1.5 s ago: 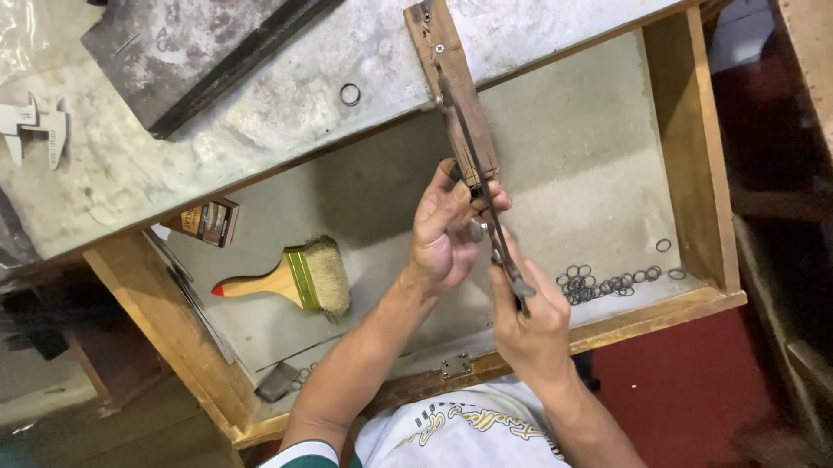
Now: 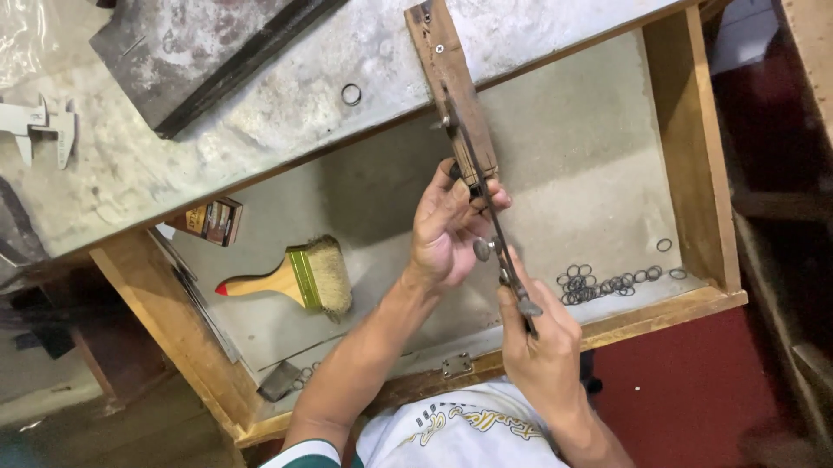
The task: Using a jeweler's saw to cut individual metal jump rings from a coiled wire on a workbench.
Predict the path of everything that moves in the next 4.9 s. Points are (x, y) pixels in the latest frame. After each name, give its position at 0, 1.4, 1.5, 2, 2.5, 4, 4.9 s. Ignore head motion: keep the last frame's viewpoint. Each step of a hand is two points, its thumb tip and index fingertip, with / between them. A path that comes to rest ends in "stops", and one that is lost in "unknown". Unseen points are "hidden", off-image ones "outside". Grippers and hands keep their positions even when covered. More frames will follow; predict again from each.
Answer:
jeweler's saw with black handle: (496, 231) (461, 282) (459, 286) (462, 285) (461, 296) (783, 284) (643, 240)
dark metal ring: (351, 94) (351, 94) (351, 94) (351, 94) (351, 94) (351, 94) (415, 197)
small cut jump ring: hidden (476, 270) (477, 279) (465, 293) (463, 310) hidden hidden
left hand: (463, 187)/(465, 167) (454, 274)/(466, 243) (460, 281)/(473, 271) (449, 299)/(449, 290) (446, 312)/(450, 307) (530, 302)/(514, 298) (355, 134)/(357, 135)
right hand: (502, 295)/(511, 254) (496, 332)/(499, 311) (495, 335)/(495, 316) (493, 343)/(497, 322) (491, 349)/(496, 325) (650, 304)/(654, 295) (624, 299)/(652, 286)

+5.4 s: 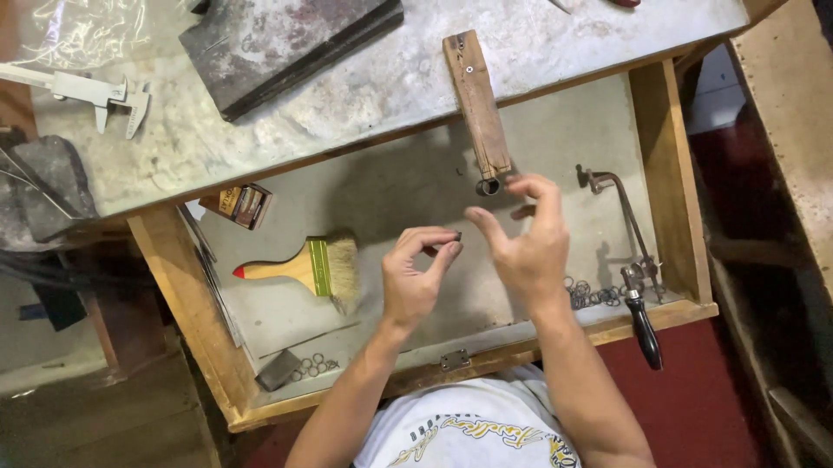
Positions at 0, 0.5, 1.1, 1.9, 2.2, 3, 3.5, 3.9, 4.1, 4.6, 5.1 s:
dark wire coil: (488, 187) (503, 238) (524, 302) (522, 308) (522, 310) (520, 318) (518, 319) (513, 319) (509, 311) (486, 302) (477, 289)
dark metal ring: (458, 237) (459, 240) (503, 299) (502, 307) (502, 310) (500, 318) (498, 319) (491, 319) hidden hidden hidden
left hand: (459, 245)/(455, 238) (464, 253)/(459, 242) (498, 315)/(496, 303) (501, 323)/(497, 309) (501, 325)/(498, 311) (497, 327)/(497, 318) (493, 325)/(493, 322) (488, 326)/(489, 322) (487, 320)/(487, 313) (469, 311)/(464, 304) (462, 303)/(458, 291)
right hand: (467, 209)/(511, 189) (502, 245)/(501, 207) (533, 306)/(534, 286) (538, 314)/(528, 293) (534, 314)/(528, 295) (532, 323)/(529, 302) (529, 327)/(528, 305) (531, 331)/(529, 300) (570, 305)/(549, 262) unknown

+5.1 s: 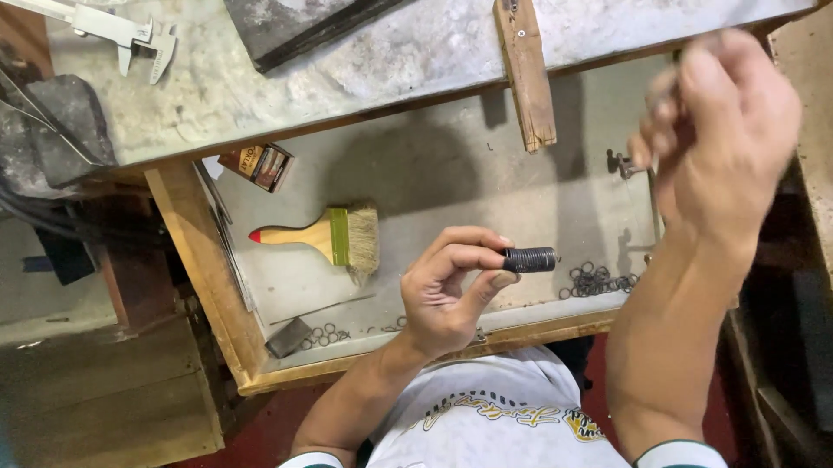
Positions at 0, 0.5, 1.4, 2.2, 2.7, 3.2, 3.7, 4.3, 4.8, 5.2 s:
dark wire coil: (530, 260) (550, 290) (550, 267) (554, 269) (553, 269) (552, 268) (544, 263) (546, 266) (530, 296) (527, 311)
thin metal needle file: hidden (713, 387) (635, 374) (627, 379) (628, 376) (626, 373) (632, 366) (737, 285) (683, 133) (649, 39)
left hand: (506, 275)/(502, 264) (525, 307)/(519, 298) (527, 283)/(520, 274) (529, 288)/(524, 276) (528, 284)/(524, 276) (527, 284)/(522, 275) (524, 280)/(519, 271) (523, 279)/(518, 270) (506, 297)/(506, 286) (504, 300)/(512, 293)
right hand: (685, 64)/(685, 98) (664, 355)/(696, 359) (567, 316)/(587, 313) (562, 313)/(576, 312) (561, 310)/(574, 310) (561, 306)/(572, 308) (556, 300)/(567, 299) (685, 245)/(658, 253) unknown

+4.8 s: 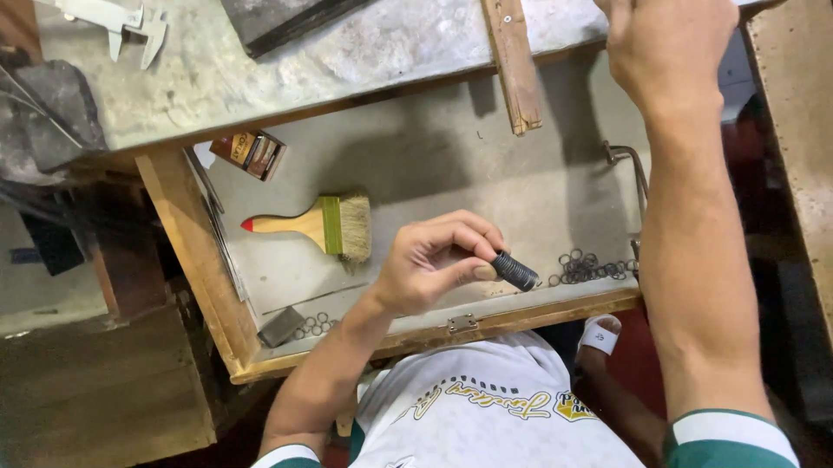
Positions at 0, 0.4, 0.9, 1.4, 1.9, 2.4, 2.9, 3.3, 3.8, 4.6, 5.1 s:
dark wire coil: (515, 272) (513, 287) (514, 305) (523, 290) (525, 279) (539, 270) (547, 263) (530, 223) (512, 181) (514, 163) (511, 151)
dark metal ring: hidden hidden hidden hidden hidden (525, 222) (475, 109) (443, 37) stops
thin metal needle file: (657, 103) (628, 24) stops
left hand: (493, 273)/(493, 263) (490, 275)/(498, 269) (495, 291)/(504, 288) (506, 284)/(516, 279) (517, 279)/(528, 272) (513, 231)/(519, 219) (441, 46)/(438, 42) (531, 206)/(525, 204) (505, 175)/(508, 162) (510, 165)/(509, 148) (507, 163)/(504, 145)

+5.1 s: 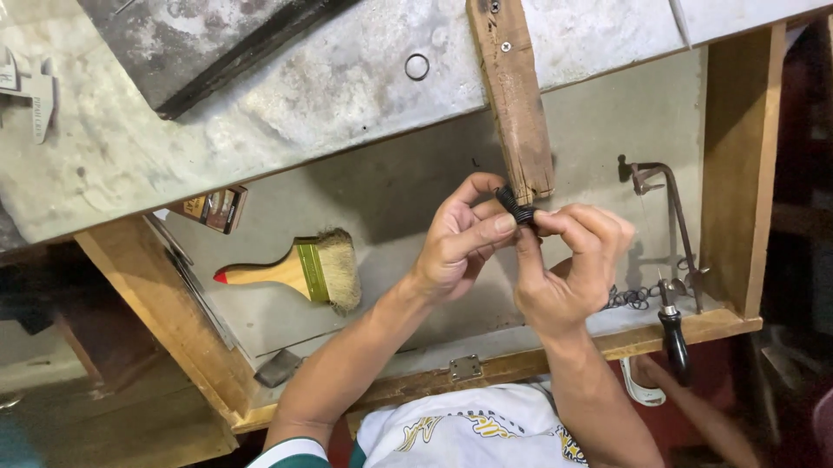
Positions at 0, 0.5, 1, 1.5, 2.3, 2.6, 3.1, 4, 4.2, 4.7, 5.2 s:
jeweler's saw with black handle: (670, 263) (670, 263) (670, 263) (670, 263) (670, 263) (670, 263) (673, 261) (572, 219) (574, 219) (549, 223) (552, 221)
left hand: (511, 218)/(507, 187) (514, 215)/(511, 189) (520, 212)/(517, 191) (523, 206)/(519, 186) (518, 207)/(506, 180) stops
right hand: (524, 212)/(542, 214) (521, 212)/(542, 208) (524, 209)/(546, 205) (524, 208)/(547, 201) (526, 203)/(546, 199) (600, 254)/(636, 237) (648, 317)/(680, 303) (545, 284)/(562, 247) (554, 279)/(560, 242) (548, 263)/(549, 233) (536, 292)/(549, 255)

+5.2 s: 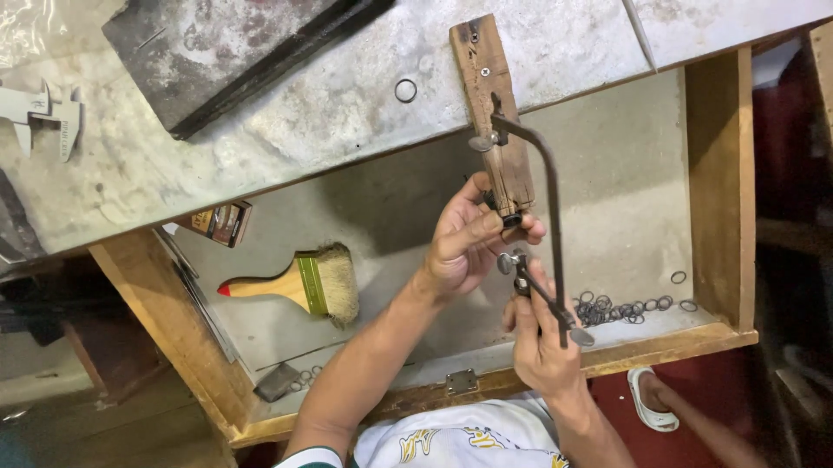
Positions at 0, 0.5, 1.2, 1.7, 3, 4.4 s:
jeweler's saw with black handle: (538, 234) (531, 235) (520, 233) (524, 249) (532, 276) (526, 246)
right hand: (524, 303)/(534, 266) (526, 310)/(537, 276) (523, 317)/(536, 278) (526, 324)/(536, 287) (526, 336)/(540, 297) (524, 319)/(537, 282)

